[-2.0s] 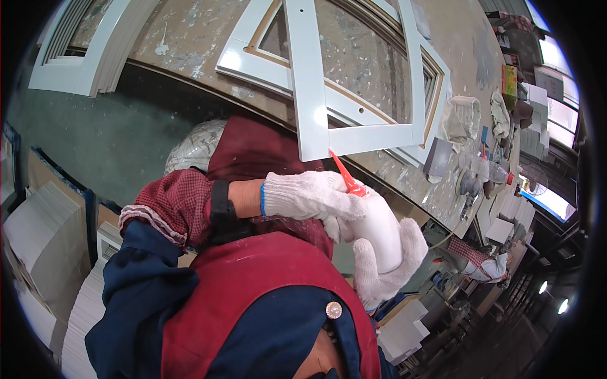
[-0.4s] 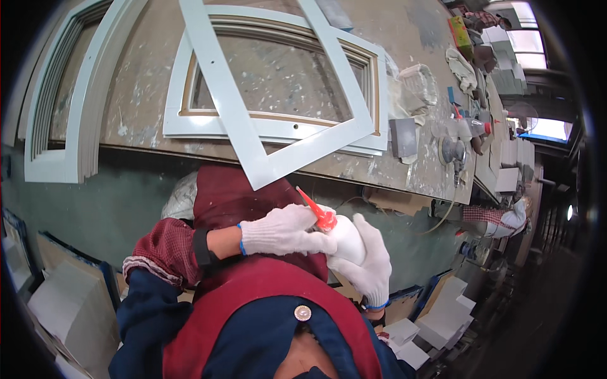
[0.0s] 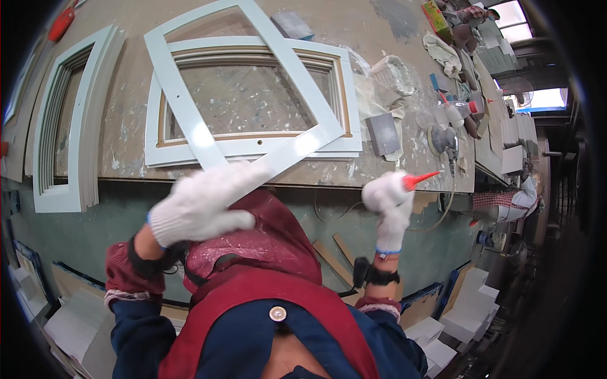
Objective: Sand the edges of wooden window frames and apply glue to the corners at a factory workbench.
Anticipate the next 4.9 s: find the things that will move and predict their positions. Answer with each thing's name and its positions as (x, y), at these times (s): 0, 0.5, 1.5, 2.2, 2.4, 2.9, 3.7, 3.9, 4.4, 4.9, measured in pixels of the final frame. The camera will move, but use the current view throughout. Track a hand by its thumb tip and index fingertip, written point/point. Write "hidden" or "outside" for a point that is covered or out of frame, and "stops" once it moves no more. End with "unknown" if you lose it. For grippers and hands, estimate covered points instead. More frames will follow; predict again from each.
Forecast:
white glue bottle with red nozzle: (389, 189) (421, 143) hidden (424, 142) stops
white wiping cloth: (372, 99) (372, 99) (400, 83) (253, 188) (244, 190) (254, 190) (242, 182) (230, 186) (284, 205) (369, 180)
gray sanding sponge: (383, 134) (383, 134) (389, 106) (371, 103) stops
white wooden window frame: (242, 83) (245, 89) (239, 95) (241, 90) (241, 91) (242, 93) (240, 88) (242, 88) (244, 98) (240, 102)
left hand: (246, 224)/(261, 172) (205, 111)/(194, 84) (203, 104)/(200, 81) (209, 101)/(204, 81) (209, 100)/(206, 80) (213, 100)/(205, 82) (209, 101)/(205, 79) (209, 101)/(206, 80) (204, 101)/(203, 80) (194, 113)/(201, 88)
right hand: (379, 193)/(401, 174) (414, 143)/(433, 145) (418, 95)/(426, 88) (270, 189)/(258, 175) (257, 194)/(244, 176) (259, 208)/(250, 189) (248, 186)/(244, 174) (235, 191)/(221, 176) (292, 221)/(281, 210) (391, 168)/(383, 156)

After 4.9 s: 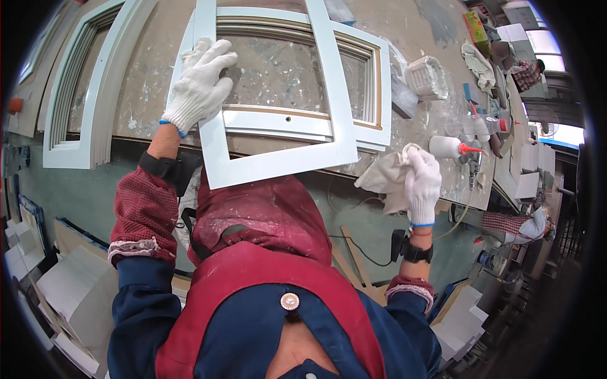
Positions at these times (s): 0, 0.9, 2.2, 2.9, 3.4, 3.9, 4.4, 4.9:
white wiping cloth: (389, 175) (399, 158) (412, 164) stops
gray sanding sponge: (403, 98) (403, 98) (314, 128) (313, 105) (311, 98) (325, 90) (332, 96) (328, 92)
white wooden window frame: (270, 76) (272, 75) (265, 43) (255, 35) (260, 53) (278, 65) (278, 67) (275, 51)
left hand: (221, 80)/(230, 57) (226, 86)/(230, 63) (296, 135)/(295, 110) (300, 123)/(294, 111) (286, 136)/(286, 106) (288, 143)/(294, 115) (288, 143)/(294, 118) (286, 141)/(292, 120)
right hand: (413, 167)/(407, 153) (414, 137)/(429, 115) (316, 149)/(329, 107) (318, 97)/(336, 69) (301, 108)/(324, 79) (311, 94)/(331, 69) (320, 110)/(339, 86) (314, 111)/(336, 85)

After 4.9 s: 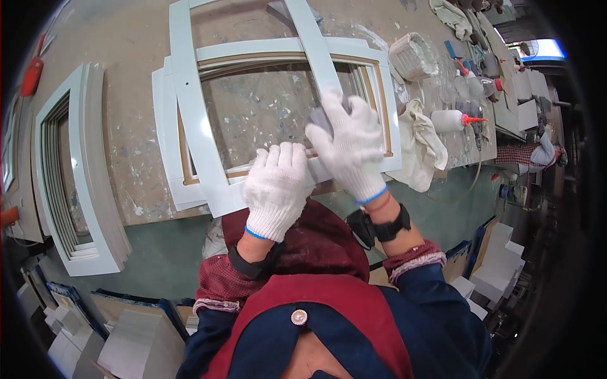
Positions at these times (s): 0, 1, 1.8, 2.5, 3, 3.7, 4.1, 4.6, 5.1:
gray sanding sponge: (326, 117) (336, 170) (397, 97) (411, 113) stops
white wooden window frame: (254, 85) (264, 88) (261, 86) (249, 113) (243, 122) (282, 127) (283, 132) (259, 143) (88, 175)
left hand: (298, 176)/(298, 156) (301, 175)/(299, 159) (300, 185)/(294, 150) (253, 231)/(263, 215) (203, 247)/(209, 223) (185, 262)/(187, 241) (183, 264)/(184, 242) (178, 271)/(180, 251) (101, 285)/(102, 259)
right hand: (317, 142)/(333, 109) (326, 172)/(339, 139) (391, 102)/(407, 86) (356, 124)/(354, 99) (326, 119)/(315, 104) (348, 211)/(333, 186) (348, 219)/(334, 195) (346, 205)/(330, 184) (280, 215)/(253, 190)

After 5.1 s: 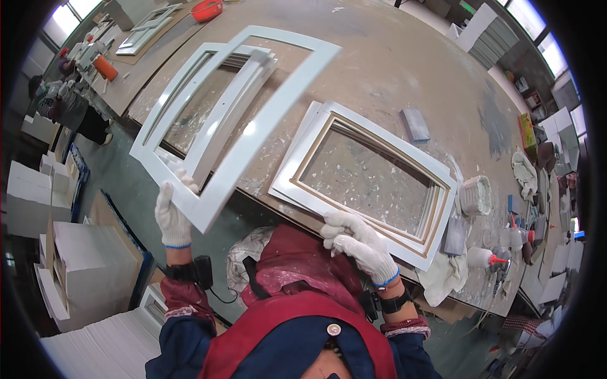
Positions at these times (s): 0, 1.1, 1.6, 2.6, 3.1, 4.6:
white wooden window frame: (228, 118) (194, 106) stops
white wooden window frame: (370, 182) (370, 182) (369, 187) (351, 211) (351, 212) (343, 203)
left hand: (162, 182)/(181, 171) (138, 156)/(137, 173) (287, 177)/(277, 152) (245, 200)/(246, 190) (242, 196)/(249, 190) (237, 207)/(242, 200)
right hand: (338, 241)/(329, 218) (387, 270)/(382, 255) (423, 272)/(433, 260) (410, 295)/(417, 282) (413, 287)/(420, 273) (384, 276)/(385, 256)

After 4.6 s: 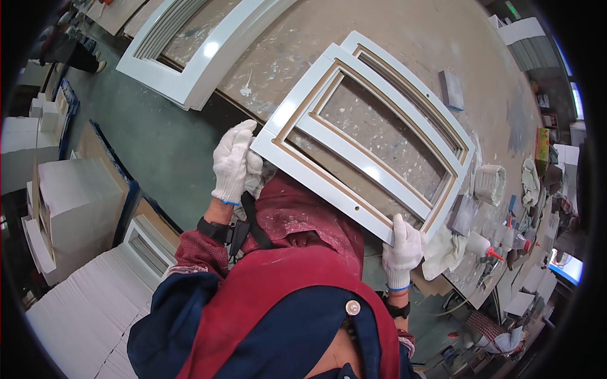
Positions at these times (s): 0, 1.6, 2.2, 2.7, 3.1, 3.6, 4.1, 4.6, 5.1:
white wooden window frame: (365, 147) (384, 157) (389, 148) (388, 146) (381, 142) (377, 142) (307, 60) (210, 19) (209, 19)
left hand: (242, 132)/(249, 125) (298, 175)/(306, 177) (294, 168)/(303, 167) (289, 171)/(298, 168) (289, 178)/(296, 164) (329, 203)/(340, 193) (247, 139)/(267, 120) (148, 69)/(166, 58) (113, 76)/(122, 86)
right hand: (391, 236)/(399, 216) (414, 223)/(390, 213) (396, 240)/(382, 229) (390, 238)/(376, 228) (372, 243)/(367, 222) (368, 235)/(366, 211) (364, 229)/(352, 206) (360, 225)/(351, 205) (388, 230)/(384, 214)

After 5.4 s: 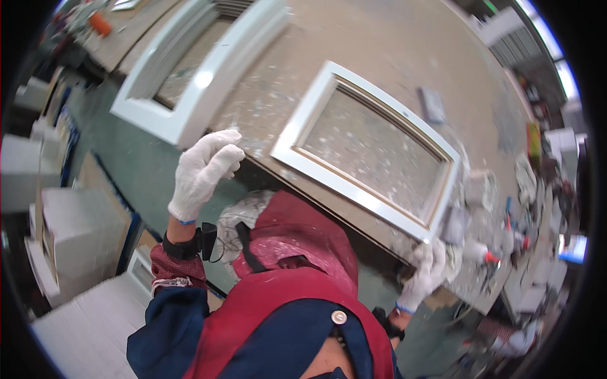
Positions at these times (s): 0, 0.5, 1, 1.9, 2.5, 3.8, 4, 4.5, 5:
white wooden window frame: (372, 152) (373, 152) (352, 185) (351, 183) (351, 175) (513, 143) (431, 164) (369, 175) (366, 176)
left hand: (228, 146)/(230, 134) (284, 145)/(272, 119) (246, 174)/(243, 154) (242, 169)/(243, 167) (237, 174)/(237, 171) (285, 202)/(290, 193) (298, 209)/(308, 199) (283, 216)/(287, 220) (276, 211)/(282, 207)
right hand: (428, 255)/(437, 243) (414, 249)/(430, 237) (385, 282)/(403, 271) (395, 280)/(398, 274) (364, 262)/(383, 245) (438, 244)/(456, 226) (437, 250)/(433, 226) (392, 234)/(375, 225) (375, 264)/(365, 251)

